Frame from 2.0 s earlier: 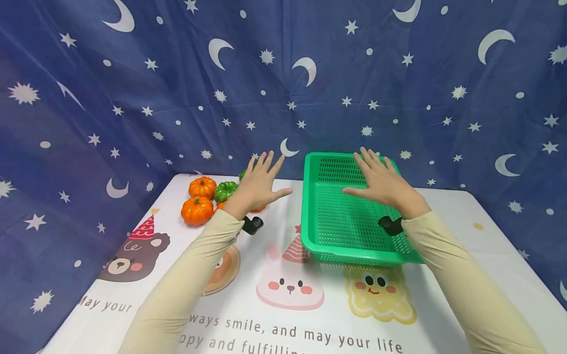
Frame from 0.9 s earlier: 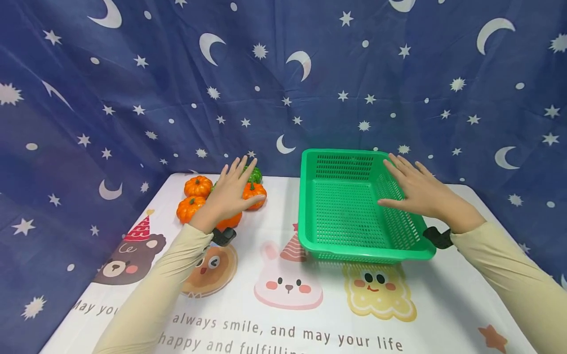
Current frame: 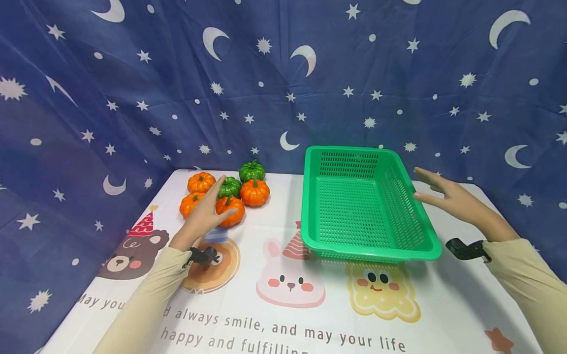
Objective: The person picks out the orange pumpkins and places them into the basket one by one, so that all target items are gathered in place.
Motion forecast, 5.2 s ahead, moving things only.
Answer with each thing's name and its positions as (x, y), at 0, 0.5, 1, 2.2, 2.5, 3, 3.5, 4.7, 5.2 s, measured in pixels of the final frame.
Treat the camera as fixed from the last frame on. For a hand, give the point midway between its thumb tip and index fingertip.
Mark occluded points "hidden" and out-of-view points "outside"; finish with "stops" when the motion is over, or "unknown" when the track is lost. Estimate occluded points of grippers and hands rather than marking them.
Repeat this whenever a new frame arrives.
left hand: (230, 193) (228, 200) (227, 205) (228, 209) (226, 210) (228, 210) (228, 210) (228, 211) (233, 205)
right hand: (413, 181) (420, 191) (421, 198) (418, 206) stops

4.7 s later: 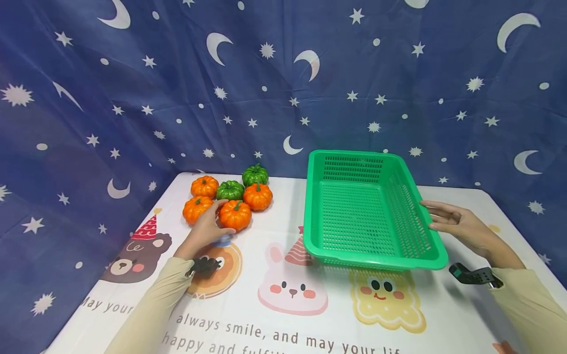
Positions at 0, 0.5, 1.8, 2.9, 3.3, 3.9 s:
orange pumpkin: (235, 215) (239, 210) (252, 196) (297, 169) (316, 162) (347, 162)
left hand: (231, 214) (236, 209) (249, 195) (293, 167) (310, 159) (342, 158)

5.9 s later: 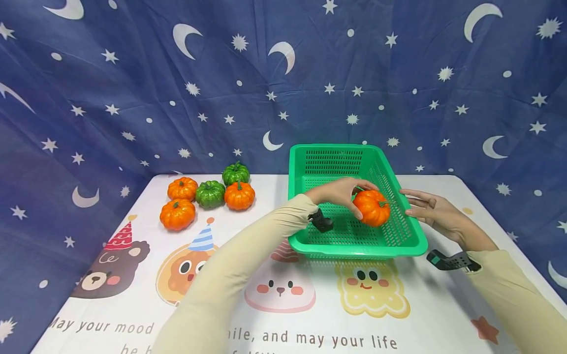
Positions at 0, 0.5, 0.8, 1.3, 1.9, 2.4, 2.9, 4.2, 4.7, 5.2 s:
orange pumpkin: (372, 208) (372, 221) (370, 225) (371, 224) (371, 224) (369, 224) stops
left hand: (370, 205) (370, 216) (370, 220) (368, 218) (366, 218) (363, 218) (361, 217) (353, 200) (349, 184) (336, 172)

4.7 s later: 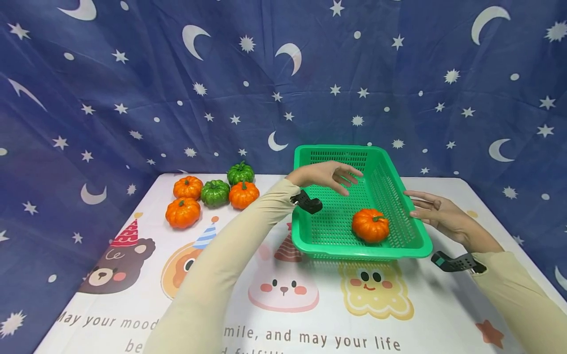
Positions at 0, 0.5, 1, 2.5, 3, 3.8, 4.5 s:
left hand: (354, 185) (341, 173) (324, 166) (254, 167) (242, 174) (238, 185) (240, 187)

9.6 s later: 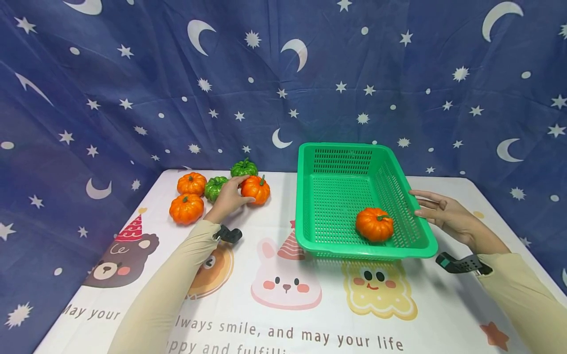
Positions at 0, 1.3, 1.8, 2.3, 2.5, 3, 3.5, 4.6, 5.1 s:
orange pumpkin: (255, 191) (250, 177) (248, 167) (248, 152) (251, 149) (267, 142) (286, 143) (333, 157) (354, 163)
left hand: (252, 187) (245, 177) (242, 165) (242, 151) (245, 147) (262, 141) (281, 141) (329, 152) (349, 156)

